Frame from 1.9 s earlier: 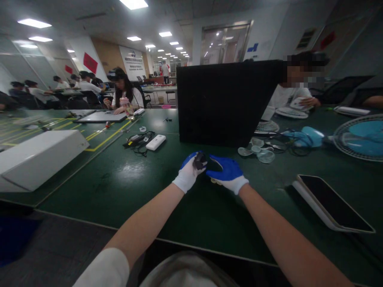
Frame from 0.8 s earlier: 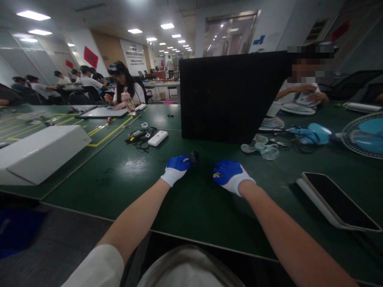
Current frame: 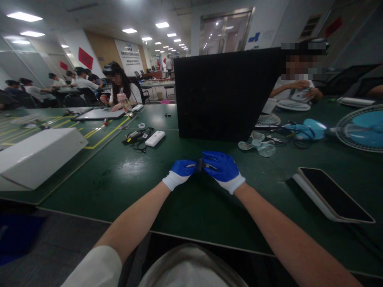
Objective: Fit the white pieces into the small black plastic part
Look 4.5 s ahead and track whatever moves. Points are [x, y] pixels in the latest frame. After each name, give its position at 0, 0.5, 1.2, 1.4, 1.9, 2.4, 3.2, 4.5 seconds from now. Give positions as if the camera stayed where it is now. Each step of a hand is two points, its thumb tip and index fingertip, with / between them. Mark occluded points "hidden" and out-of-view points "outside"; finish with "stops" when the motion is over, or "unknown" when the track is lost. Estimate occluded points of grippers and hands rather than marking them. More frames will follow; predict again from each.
white plastic gear with shaft: hidden hidden hidden [222, 173] [221, 169] [210, 159] [209, 159] [207, 163]
flat round white gear: [207, 166] [205, 165] [202, 165] [201, 164] [198, 160] hidden hidden hidden
right hand: [206, 166]/[201, 161] [206, 166]/[204, 165] [208, 166]/[209, 160] [220, 156]/[221, 156] [223, 171]/[216, 168] [213, 158]/[209, 154] [211, 161]/[208, 152] [215, 155]/[211, 154]

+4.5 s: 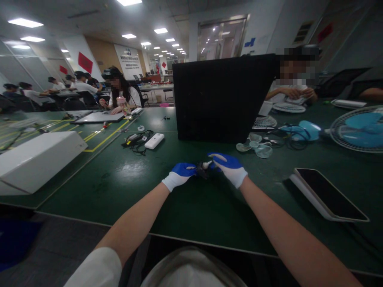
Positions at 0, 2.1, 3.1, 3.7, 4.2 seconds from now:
small black plastic housing: [202, 171] [141, 160] [145, 170] [185, 161] [210, 166]
white plastic gear with shaft: [206, 165] [145, 158] [151, 169] hidden hidden
flat round white gear: hidden hidden [142, 180] [177, 181] hidden
left hand: [197, 170]/[198, 172] [138, 161]/[138, 158] [148, 156]/[140, 148] [193, 163]/[187, 155] [217, 171]/[211, 158]
right hand: [215, 156]/[210, 156] [254, 146]/[231, 149] [249, 145]/[227, 150] stops

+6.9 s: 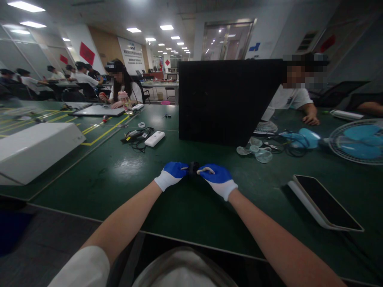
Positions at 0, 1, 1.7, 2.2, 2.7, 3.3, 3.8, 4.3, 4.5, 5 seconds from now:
white plastic gear with shaft: [199, 171] [198, 164] [210, 163] [218, 166] hidden hidden [205, 164] [200, 167] [201, 165] [201, 163]
left hand: [186, 170]/[189, 170] [193, 173]/[195, 176] [189, 168]/[191, 168] [188, 167]/[190, 167] [189, 168]/[191, 168] [191, 170]/[192, 171] [192, 171]/[193, 172] [191, 172]/[192, 174] [191, 171]/[192, 173] [190, 171]/[192, 170]
right hand: [202, 171]/[200, 174] [205, 171]/[207, 174] [216, 163]/[211, 156] [220, 168]/[220, 168] [224, 173]/[226, 173] [213, 163]/[212, 162] [209, 161]/[207, 162] [205, 166]/[202, 166] [204, 167]/[204, 165] [258, 149]/[234, 149]

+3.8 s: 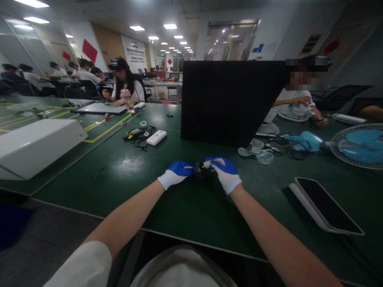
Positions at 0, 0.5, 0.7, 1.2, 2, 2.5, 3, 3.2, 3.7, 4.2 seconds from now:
small black plastic housing: [199, 171] [198, 171] [198, 171] [197, 168] [191, 164] [150, 152] [142, 155] [141, 153] [144, 157] [160, 153]
white plastic gear with shaft: [207, 164] [202, 167] [203, 165] [202, 164] [196, 160] [153, 146] [140, 155] [144, 157] [151, 158] [167, 161]
left hand: [193, 171]/[194, 172] [193, 172]/[194, 174] [193, 171]/[193, 173] [192, 171]/[193, 169] [188, 168]/[190, 166] [148, 154]/[148, 152] [136, 155]/[138, 151] [135, 154]/[138, 150] [149, 151]/[145, 144] [168, 155]/[166, 148]
right hand: [211, 162]/[209, 162] [206, 166]/[204, 166] [206, 167]/[206, 165] [261, 151]/[235, 150] [261, 151]/[234, 151] [262, 151]/[234, 152] [261, 153]/[235, 150] [261, 152]/[235, 149] [259, 152]/[233, 150] [254, 152]/[233, 150]

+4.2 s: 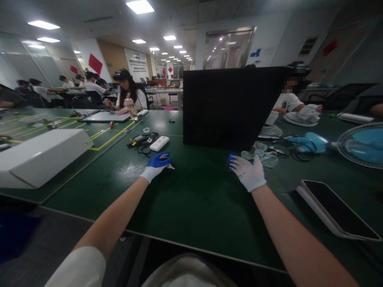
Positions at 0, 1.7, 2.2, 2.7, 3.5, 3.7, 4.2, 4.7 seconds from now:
small black plastic housing: [163, 159] hidden [211, 168] [190, 158] [198, 170] [200, 172] [198, 170] [193, 167]
white plastic gear with shaft: [171, 167] hidden hidden hidden [230, 170] [230, 170] [230, 170] [226, 172]
flat round white gear: hidden hidden hidden [203, 177] [200, 173] [200, 172] [198, 170] [193, 166]
right hand: [257, 155]/[235, 154] [206, 173]/[213, 151] [208, 175]/[212, 155] [204, 181]/[206, 171] [205, 170]/[202, 167] [206, 171]/[205, 171] [230, 171]/[221, 165] [224, 171]/[227, 172]

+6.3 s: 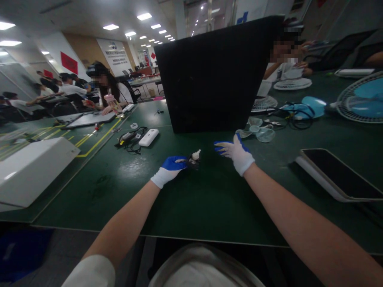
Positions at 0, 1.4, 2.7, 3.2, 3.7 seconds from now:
small black plastic housing: [193, 163] [190, 162] [170, 160] [129, 163] [137, 160]
white plastic gear with shaft: [196, 155] [188, 156] [172, 153] [136, 164] [142, 162]
left hand: [188, 164]/[190, 162] [186, 165]/[188, 163] [165, 162]/[166, 158] [125, 164]/[126, 159] [137, 150]/[138, 146]

